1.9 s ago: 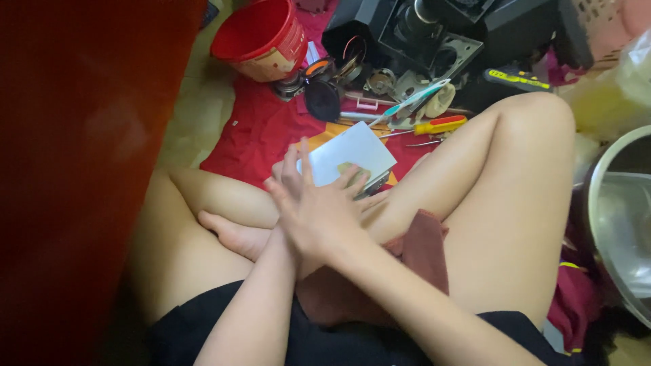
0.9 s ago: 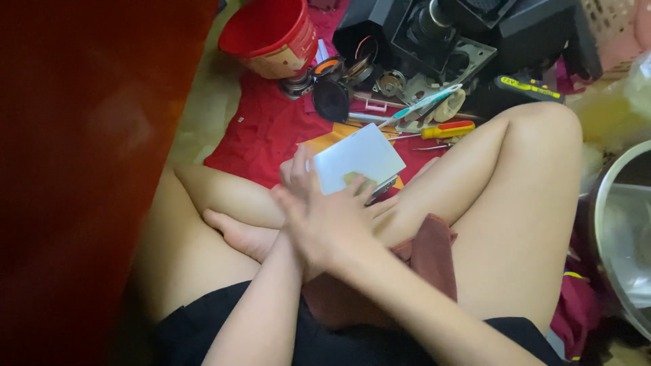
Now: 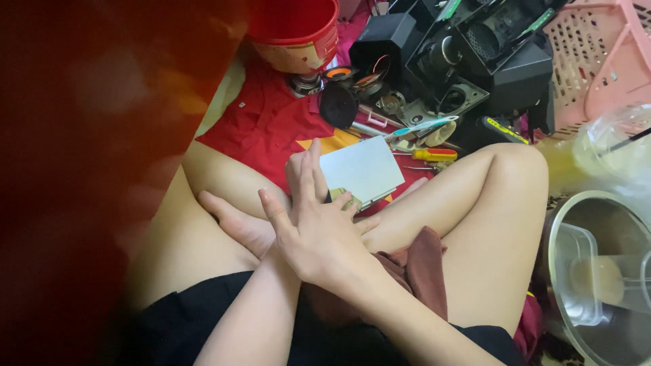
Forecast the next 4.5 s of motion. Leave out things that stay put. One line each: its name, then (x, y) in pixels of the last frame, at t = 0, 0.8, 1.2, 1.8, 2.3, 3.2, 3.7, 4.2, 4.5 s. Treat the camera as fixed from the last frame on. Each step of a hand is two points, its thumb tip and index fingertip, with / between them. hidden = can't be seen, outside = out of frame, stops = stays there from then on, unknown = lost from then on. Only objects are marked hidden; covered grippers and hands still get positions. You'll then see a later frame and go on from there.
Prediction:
small piece of sandpaper: (343, 197) (349, 180) (342, 167) (351, 162) (354, 159) (340, 168) (338, 166) (349, 161) (361, 154)
left hand: (305, 174)/(314, 149) (306, 154)/(315, 173) (308, 148)/(317, 171) (314, 140)/(322, 171) (316, 138)/(323, 169) (312, 138)/(319, 167) (310, 138)/(316, 166) (309, 139)/(320, 168) (310, 141)/(321, 170)
right hand: (256, 183)/(309, 143) (305, 234)/(335, 184) (317, 209)/(327, 173) (340, 194)/(344, 155) (342, 189)/(345, 154) (332, 199)/(332, 162) (332, 197)/(331, 161) (338, 189)/(343, 153) (341, 179)/(360, 147)

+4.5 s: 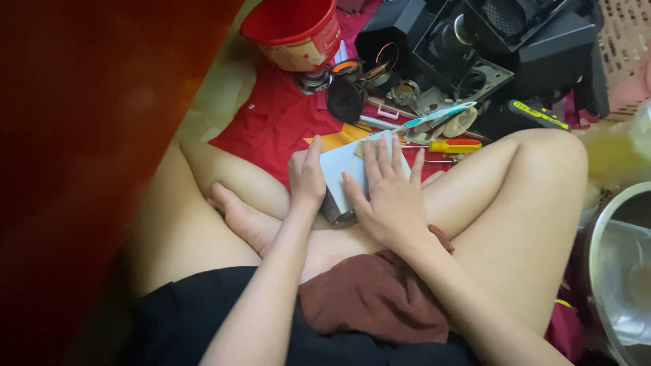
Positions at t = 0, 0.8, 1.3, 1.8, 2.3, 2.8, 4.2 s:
small piece of sandpaper: (366, 149) (333, 177) (334, 181) (342, 178) (340, 181) (343, 178) (349, 173)
right hand: (343, 177)/(366, 142) (330, 204)/(327, 167) (331, 207)/(325, 173) (338, 199)/(332, 170) (334, 199)/(330, 172) (338, 195)/(333, 167) (344, 187)/(342, 165)

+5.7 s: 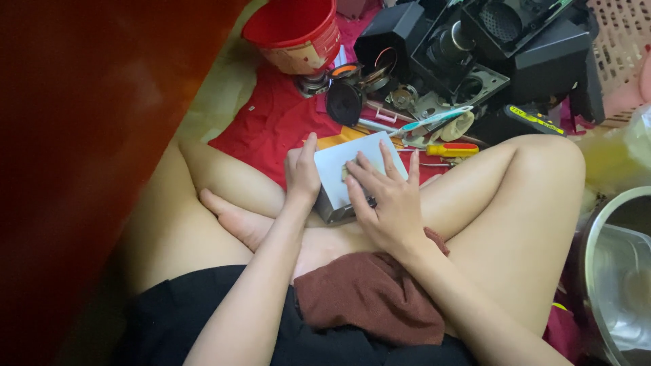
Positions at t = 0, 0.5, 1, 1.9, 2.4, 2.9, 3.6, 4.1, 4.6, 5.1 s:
light gray plastic speaker housing: (356, 174) (357, 175) (363, 174) (360, 180) (348, 190) (344, 161) (341, 151) (343, 153) (344, 157) (344, 173)
small piece of sandpaper: (352, 171) (357, 164) (326, 155) hidden hidden (372, 146) (358, 160) (347, 171) (354, 170) (378, 151)
left hand: (310, 133)/(325, 163) (313, 134)/(326, 166) (309, 131)/(325, 164) (315, 164)/(308, 143) (364, 187)/(310, 164) (342, 202)/(316, 129) (350, 193)/(310, 128) (351, 194)/(310, 130) (356, 195)/(317, 126) (358, 199)/(345, 138)
right hand: (347, 181)/(346, 163) (346, 181)/(352, 155) (316, 197)/(316, 149) (339, 151)/(340, 160) (344, 137)/(359, 163) (371, 131)/(367, 143) (346, 155)/(356, 182) (336, 157)/(357, 183) (350, 150)/(365, 181) (400, 125)/(379, 158)

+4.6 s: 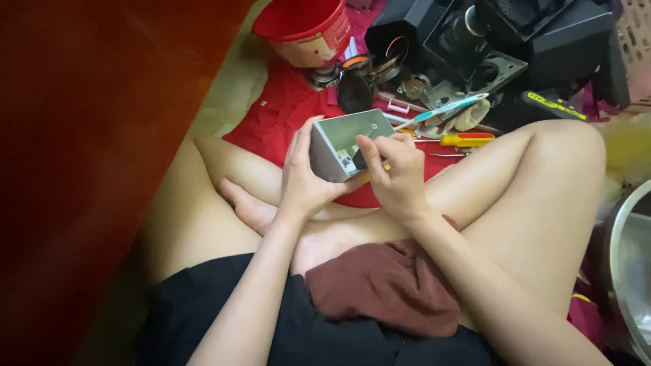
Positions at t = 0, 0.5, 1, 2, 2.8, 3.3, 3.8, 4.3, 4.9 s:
light gray plastic speaker housing: (352, 145) (351, 162) (359, 161) (355, 165) (351, 162) (354, 160) (353, 161) (350, 161) (349, 153)
small piece of sandpaper: (362, 159) (386, 138) (393, 139) (371, 152) (375, 139) (367, 140) (370, 138) (358, 142) (353, 134)
left hand: (364, 184)/(324, 115) (366, 188)/(352, 126) (376, 184)/(359, 125) (374, 182)/(348, 131) (383, 180)/(345, 130) (374, 179)/(347, 128) (377, 181)/(345, 132) (369, 179)/(340, 130) (363, 177)/(337, 124)
right hand: (358, 138)/(373, 170) (408, 111)/(387, 145) (390, 138)/(375, 135) (353, 156)/(377, 123) (369, 148)/(386, 125) (361, 151)/(373, 127) (368, 152)/(377, 130) (356, 156)/(362, 136) (343, 147)/(349, 138)

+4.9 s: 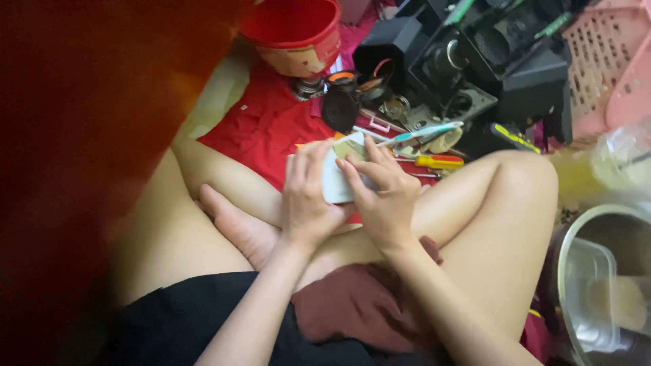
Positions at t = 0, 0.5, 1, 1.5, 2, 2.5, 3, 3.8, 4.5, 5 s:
small piece of sandpaper: (350, 151) (351, 161) (354, 157) (345, 162) (346, 163) (354, 156) (343, 174) (346, 170) (354, 159) (349, 156)
left hand: (354, 194)/(336, 141) (369, 201)/(340, 145) (375, 201)/(340, 146) (371, 193)/(332, 141) (364, 194)/(332, 141) (367, 201)/(339, 145) (370, 195)/(337, 142) (367, 199)/(334, 144) (366, 198)/(335, 145) (368, 193)/(330, 136)
right hand: (339, 163)/(346, 156) (343, 171)/(359, 165) (346, 163)/(347, 172) (338, 168)/(342, 170) (345, 162)/(345, 171) (351, 161)/(346, 172) (342, 179)/(344, 173) (347, 173)/(347, 174) (350, 159)/(345, 172) (349, 155)/(342, 166)

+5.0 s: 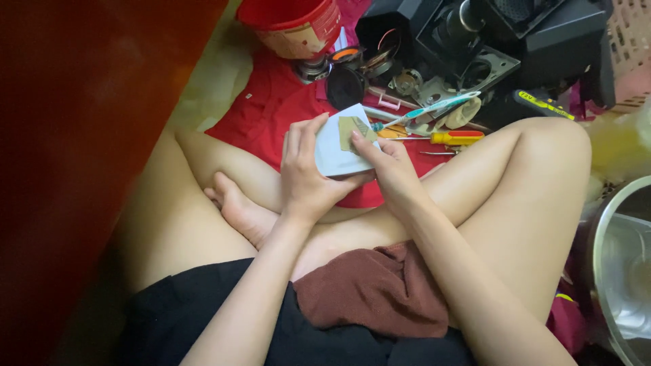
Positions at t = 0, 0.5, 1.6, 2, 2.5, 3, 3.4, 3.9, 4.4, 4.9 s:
light gray plastic speaker housing: (345, 144) (409, 136) (608, 86) (579, 102) (501, 92) (492, 113) (486, 122) (393, 164) (382, 166) (370, 167)
small piece of sandpaper: (355, 133) (420, 129) (645, 74) (616, 91) (521, 84) (511, 98) (463, 116) (398, 156) (388, 163) (376, 167)
left hand: (375, 171)/(330, 112) (411, 183)/(396, 111) (392, 131)/(404, 95) (449, 117)/(506, 15) (470, 135)/(497, 27) (457, 151)/(486, 56) (449, 151)/(474, 74) (354, 154)/(370, 114) (362, 173)/(362, 137) (390, 217)/(340, 141)
right hand: (354, 131)/(349, 144) (421, 127)/(418, 136) (635, 73)/(628, 88) (607, 83)/(593, 100) (512, 80)/(498, 84) (507, 95)/(488, 109) (471, 120)/(473, 116) (389, 159)/(391, 155) (389, 156)/(390, 160) (378, 158)/(378, 158)

